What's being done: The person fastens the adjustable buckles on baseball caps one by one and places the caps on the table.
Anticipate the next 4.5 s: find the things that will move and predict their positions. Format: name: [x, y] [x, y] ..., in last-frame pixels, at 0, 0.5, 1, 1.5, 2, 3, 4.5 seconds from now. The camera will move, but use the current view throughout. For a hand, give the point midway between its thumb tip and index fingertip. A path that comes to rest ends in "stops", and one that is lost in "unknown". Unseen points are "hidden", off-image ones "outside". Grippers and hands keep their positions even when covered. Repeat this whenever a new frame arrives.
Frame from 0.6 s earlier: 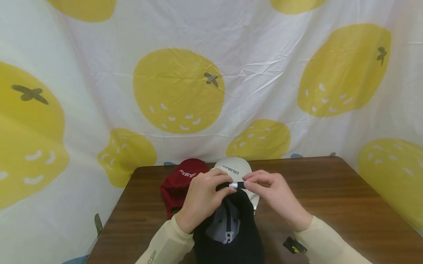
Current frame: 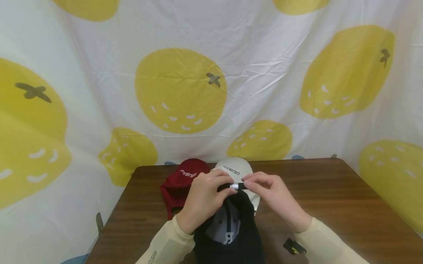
left hand: [237, 184] [237, 184] [237, 184] [236, 184] [234, 184] [234, 186] [229, 186]

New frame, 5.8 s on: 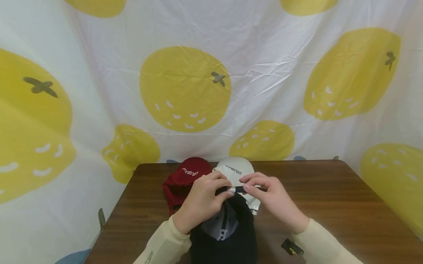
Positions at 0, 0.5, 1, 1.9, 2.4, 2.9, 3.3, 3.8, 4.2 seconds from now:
black baseball cap: [223, 231] [222, 231] [225, 234] [225, 235] [226, 233] [230, 232] [230, 232] [230, 233] [233, 225]
left hand: [235, 188] [233, 186] [235, 190] [237, 192] [237, 191] [243, 195] [243, 196] [242, 199] [238, 197]
right hand: [243, 186] [232, 191] [236, 189] [236, 191] [241, 174] [235, 172] [230, 189] [228, 200] [230, 190]

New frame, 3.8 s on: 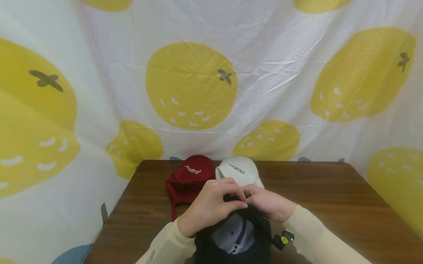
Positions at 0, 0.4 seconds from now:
black baseball cap: [234, 234] [237, 226]
right hand: [232, 199] [235, 190]

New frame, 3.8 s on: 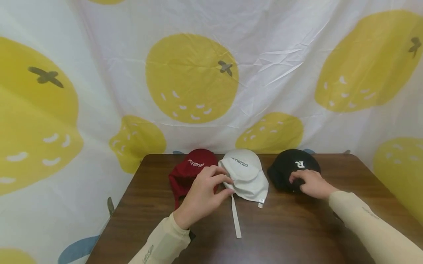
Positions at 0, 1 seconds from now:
left hand: [234, 185] [220, 184]
right hand: [294, 180] [241, 163]

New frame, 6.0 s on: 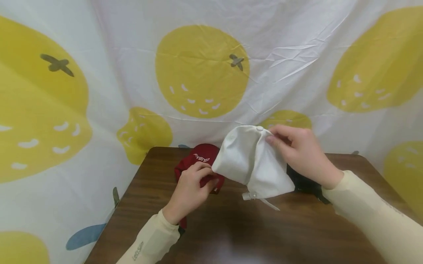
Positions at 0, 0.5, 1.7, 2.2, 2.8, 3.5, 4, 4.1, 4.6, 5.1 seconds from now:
white baseball cap: [253, 161] [248, 175] [250, 189] [251, 190] [252, 187] [251, 187] [252, 186] [251, 186] [251, 186] [248, 183]
left hand: [220, 176] [209, 166] [240, 194] [241, 204] [240, 203] [233, 194] [231, 183] [229, 181] [222, 173] [217, 163]
right hand: [265, 140] [258, 152] [249, 166] [250, 167] [251, 165] [252, 164] [251, 163] [251, 163] [253, 160] [258, 156]

